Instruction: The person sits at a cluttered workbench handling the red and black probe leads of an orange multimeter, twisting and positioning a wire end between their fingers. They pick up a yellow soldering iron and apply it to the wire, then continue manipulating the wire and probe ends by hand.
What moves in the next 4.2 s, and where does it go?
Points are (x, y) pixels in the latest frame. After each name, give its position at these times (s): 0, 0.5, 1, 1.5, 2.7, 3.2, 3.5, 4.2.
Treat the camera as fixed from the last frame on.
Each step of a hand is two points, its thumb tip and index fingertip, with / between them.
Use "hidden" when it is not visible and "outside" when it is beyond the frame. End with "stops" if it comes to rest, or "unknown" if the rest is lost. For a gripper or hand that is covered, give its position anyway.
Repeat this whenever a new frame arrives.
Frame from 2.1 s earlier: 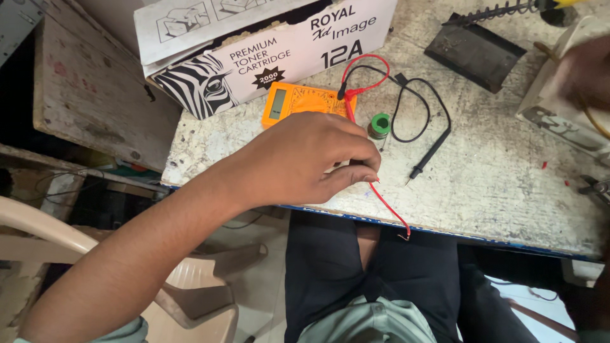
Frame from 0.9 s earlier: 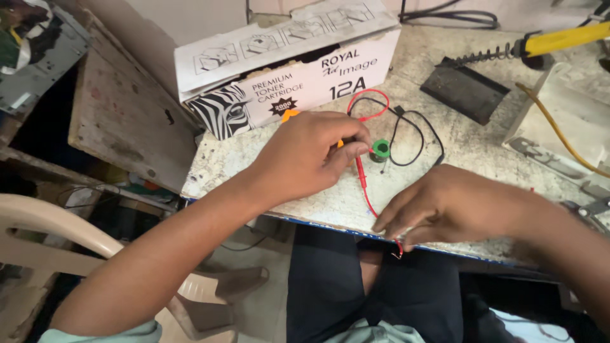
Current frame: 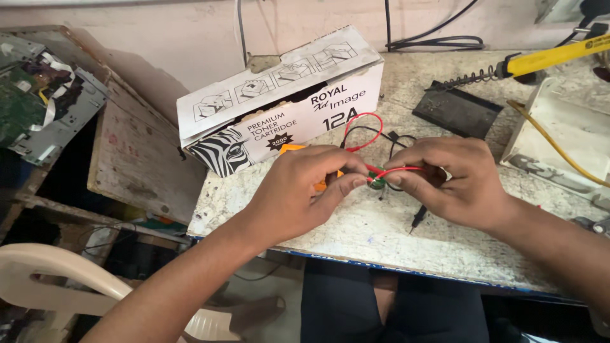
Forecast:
red probe lead wire: (402, 170) (403, 180) (403, 186) (412, 178) (408, 182) (400, 182) (390, 206) (390, 205)
left hand: (364, 182)/(363, 172) (365, 193)/(366, 181) (365, 198)/(362, 184) (352, 197)/(351, 187) (359, 188)/(365, 176) (361, 186)/(365, 175) (360, 186)/(367, 173) (355, 209)/(354, 204)
right hand: (395, 179)/(392, 168) (392, 186)/(393, 177) (386, 192)/(386, 179) (396, 180)/(398, 172) (392, 191)/(379, 185) (383, 189)/(379, 179) (380, 192)/(377, 182) (385, 186)/(383, 178)

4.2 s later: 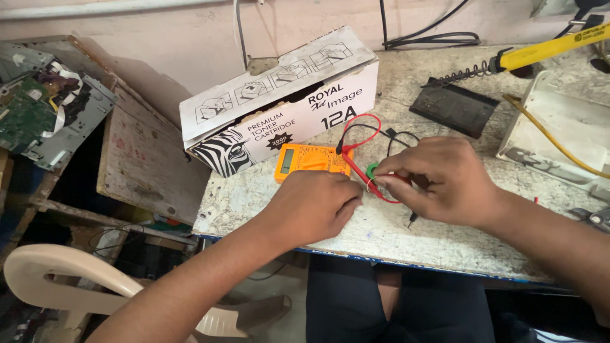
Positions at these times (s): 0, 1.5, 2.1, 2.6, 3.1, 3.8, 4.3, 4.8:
red probe lead wire: (389, 200) (386, 204) (394, 184) (399, 185) (399, 179) (384, 199) (387, 201) (388, 191)
left hand: (355, 206)/(354, 201) (361, 195)/(359, 179) (359, 193)/(355, 185) (358, 190)/(351, 176) (358, 195)/(364, 178) (360, 193)/(360, 179) (351, 175)/(349, 168) (364, 198)/(361, 179)
right hand: (384, 182)/(381, 174) (388, 185)/(385, 175) (379, 192)/(381, 176) (379, 194)/(380, 182) (384, 189)/(382, 180) (380, 191)/(377, 184) (381, 189)/(377, 184) (385, 188)/(390, 181)

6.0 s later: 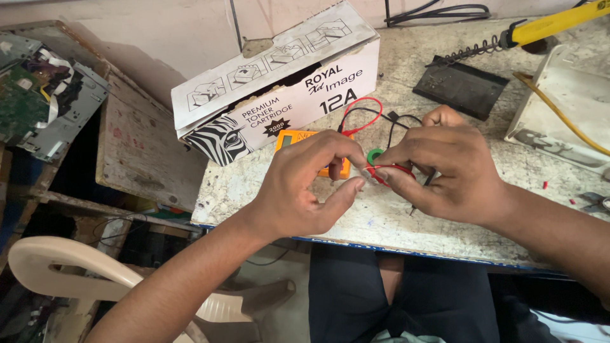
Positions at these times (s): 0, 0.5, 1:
left hand: (357, 184)/(358, 161) (354, 179)/(353, 158) (348, 170)/(357, 157)

